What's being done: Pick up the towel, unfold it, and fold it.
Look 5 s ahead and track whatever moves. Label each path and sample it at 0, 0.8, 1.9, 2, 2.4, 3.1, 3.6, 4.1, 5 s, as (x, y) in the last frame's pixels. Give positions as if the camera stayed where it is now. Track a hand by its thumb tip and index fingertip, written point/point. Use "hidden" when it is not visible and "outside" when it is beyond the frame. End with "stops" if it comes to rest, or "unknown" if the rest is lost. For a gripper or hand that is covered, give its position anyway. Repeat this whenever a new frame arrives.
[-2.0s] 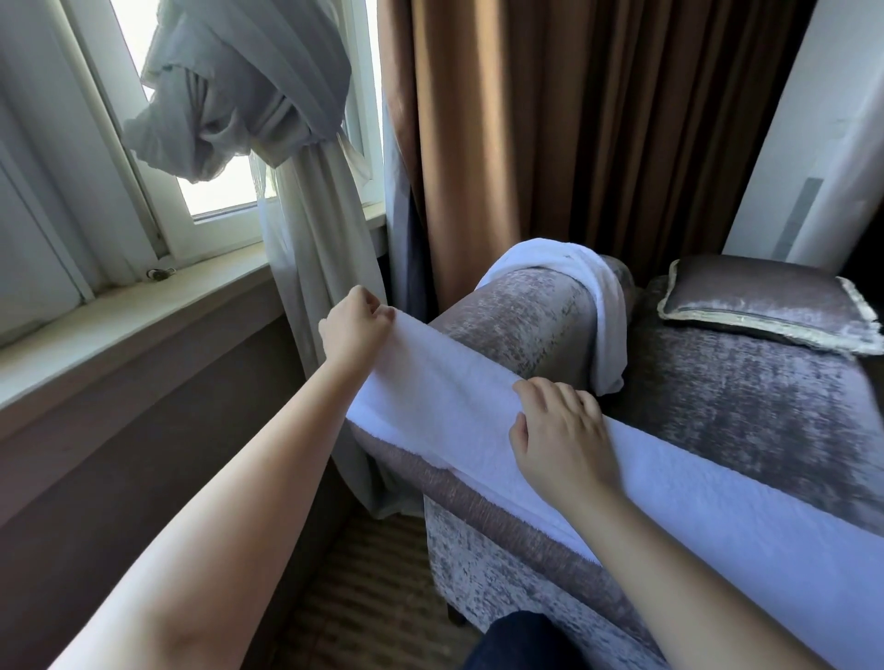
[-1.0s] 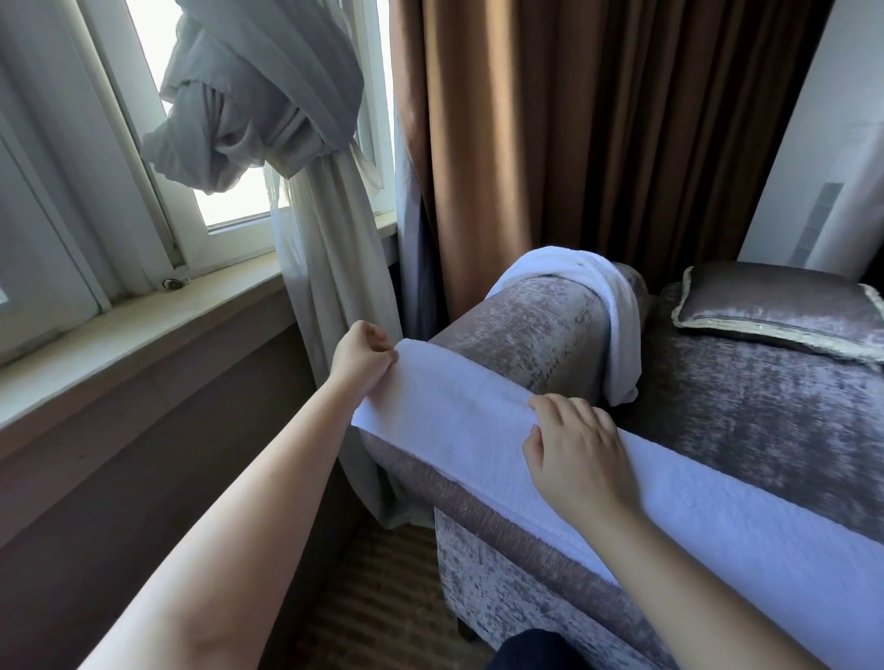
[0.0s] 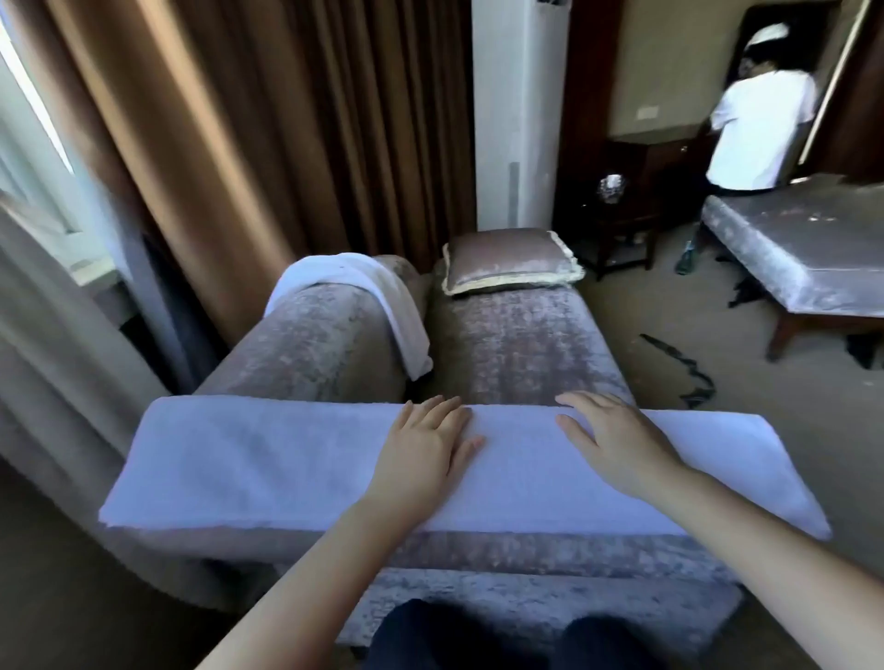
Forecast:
white towel with red flower logo: (483, 470) (462, 467) (438, 475) (419, 480) (432, 469) (392, 466) (400, 472) (395, 465) (464, 498)
left hand: (476, 433)/(463, 415) (609, 437)/(593, 424) (642, 337)/(648, 376) (656, 317)/(659, 372) (438, 386)/(442, 408) (504, 439)/(484, 423) (316, 420)/(321, 393) (167, 442)/(158, 450) (458, 317)/(442, 334)
right hand: (560, 412)/(554, 394) (729, 428)/(731, 428) (744, 385)/(767, 390) (666, 383)/(661, 386) (570, 417)/(573, 382) (546, 436)/(556, 388) (434, 445)/(433, 392) (408, 448)/(424, 424) (426, 262)/(419, 314)

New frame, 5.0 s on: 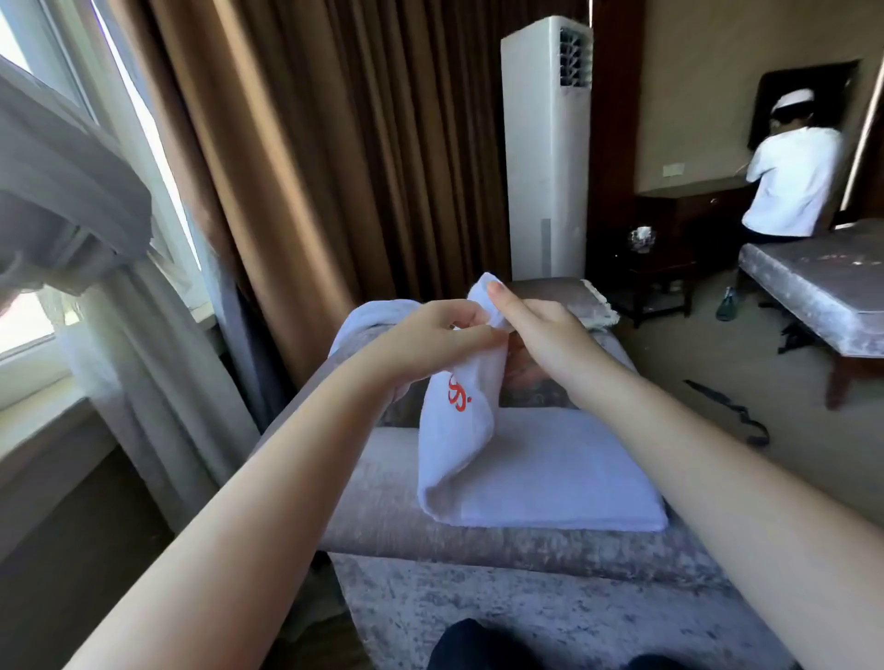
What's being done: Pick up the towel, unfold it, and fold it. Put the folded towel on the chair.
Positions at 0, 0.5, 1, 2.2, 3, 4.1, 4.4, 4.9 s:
white towel with red flower logo: (518, 456) (565, 459) (553, 462) (552, 445) (539, 463) (537, 463) (543, 472) (707, 536)
left hand: (508, 329)/(495, 345) (502, 430)/(503, 422) (481, 395)/(481, 410) (618, 505)/(615, 503) (467, 382)/(447, 412) (451, 433)/(441, 423) (455, 460)/(443, 481) (584, 480)/(577, 496)
right hand: (484, 291)/(477, 330) (625, 414)/(670, 411) (627, 415)/(639, 436) (640, 394)/(617, 397) (610, 385)/(618, 399) (612, 440)/(631, 457) (619, 460)/(641, 471) (852, 559)/(858, 564)

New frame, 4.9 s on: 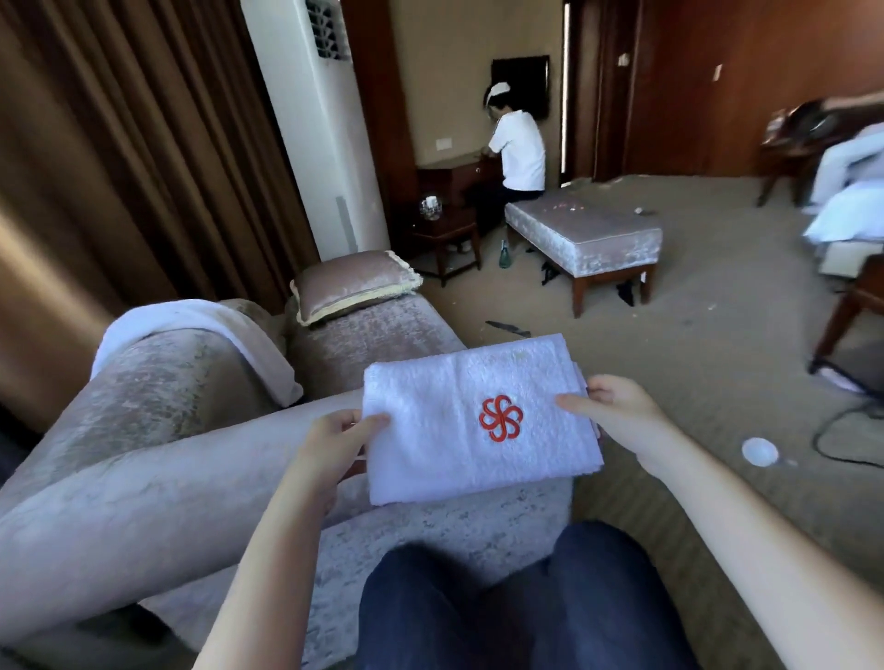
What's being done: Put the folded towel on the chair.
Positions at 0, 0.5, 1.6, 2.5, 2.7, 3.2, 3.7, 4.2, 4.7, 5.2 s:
white towel with red flower logo: (478, 420) (856, 520) outside outside outside outside outside outside stops
left hand: (385, 412)/(385, 429) (686, 445)/(669, 464) outside outside outside outside outside outside outside outside
right hand: (559, 400)/(564, 402) outside outside outside outside outside outside outside outside outside

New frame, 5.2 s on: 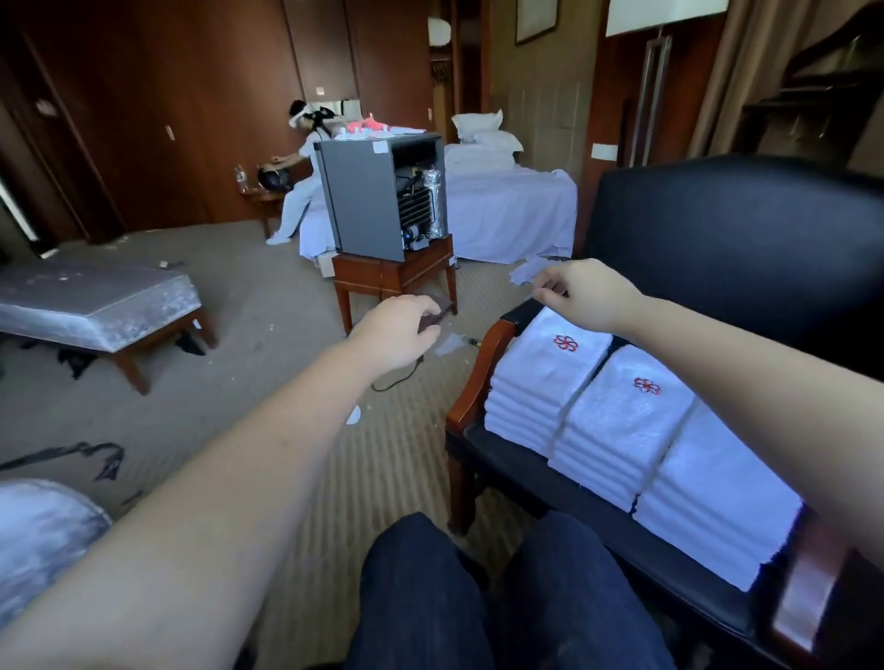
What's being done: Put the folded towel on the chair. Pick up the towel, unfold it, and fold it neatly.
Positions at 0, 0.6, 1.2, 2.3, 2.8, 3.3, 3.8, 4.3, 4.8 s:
left hand: (435, 324)/(437, 307) (184, 292)/(179, 270) outside unknown
right hand: (539, 289)/(537, 290) (325, 214)/(322, 224) outside outside unknown

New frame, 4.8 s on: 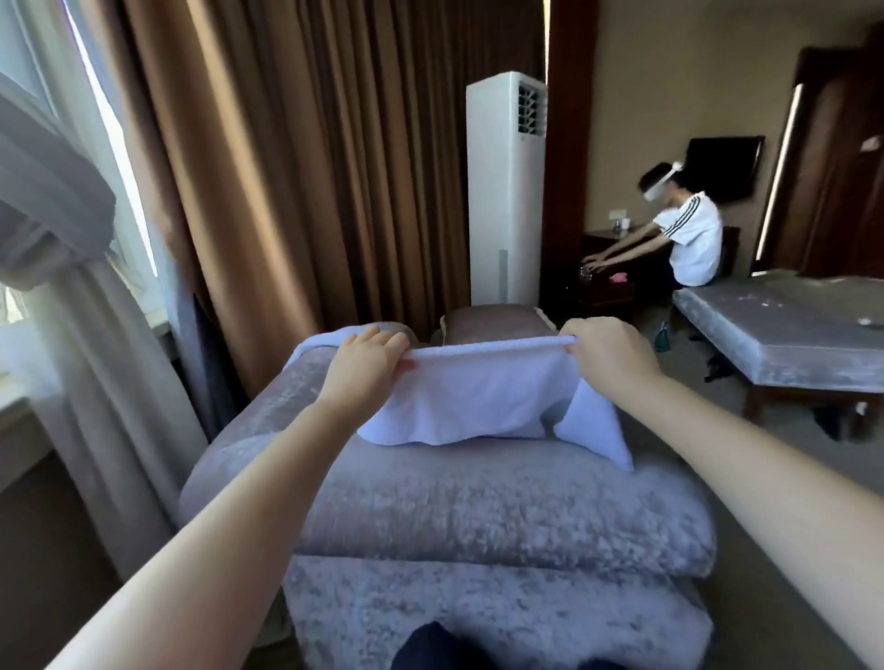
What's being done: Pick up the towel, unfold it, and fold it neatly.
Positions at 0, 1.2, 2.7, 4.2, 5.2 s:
white towel with blue flower logo: (483, 391) (525, 438) (510, 392) (484, 280) (507, 378)
left hand: (395, 367)/(393, 363) (447, 469)/(455, 468) (310, 328)/(327, 336) (279, 187)/(294, 140) (229, 167)/(241, 110)
right hand: (586, 342)/(575, 349) (548, 517)/(536, 498) (723, 292)/(700, 298) (707, 154)/(672, 150) (761, 139)/(724, 135)

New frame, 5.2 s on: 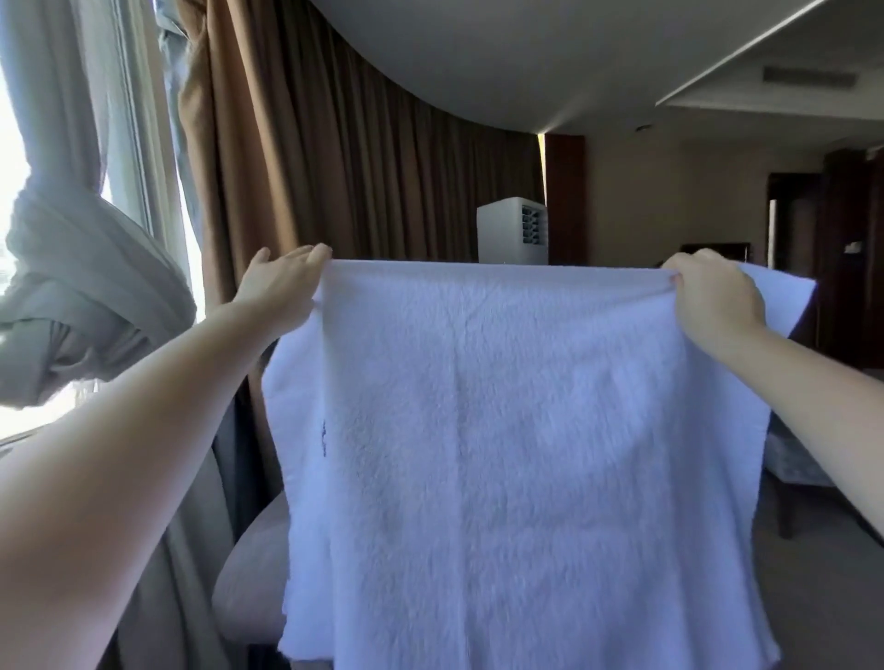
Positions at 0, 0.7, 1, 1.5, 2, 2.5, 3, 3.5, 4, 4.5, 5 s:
white towel with blue flower logo: (518, 463) (515, 604) (515, 604) (455, 604) (403, 575) (426, 591) (426, 591) (426, 591) (426, 591) (433, 590) (441, 596)
left hand: (305, 298)/(318, 260) (386, 453)/(397, 440) (346, 497)/(329, 514) (353, 513)/(342, 515) (280, 469)/(278, 470) (318, 507)/(321, 499) (519, 538)/(523, 539) outside/(557, 638) outside/(565, 639) outside/(504, 669) (476, 667)/outside
right hand: (700, 281)/(674, 276) (619, 465)/(606, 463) (481, 477)/(475, 484) (381, 508)/(378, 501) (337, 444)/(336, 449) (361, 483)/(347, 468) (593, 527)/(574, 516) (735, 663)/(715, 644) outside/(708, 640) outside/(749, 667) outside

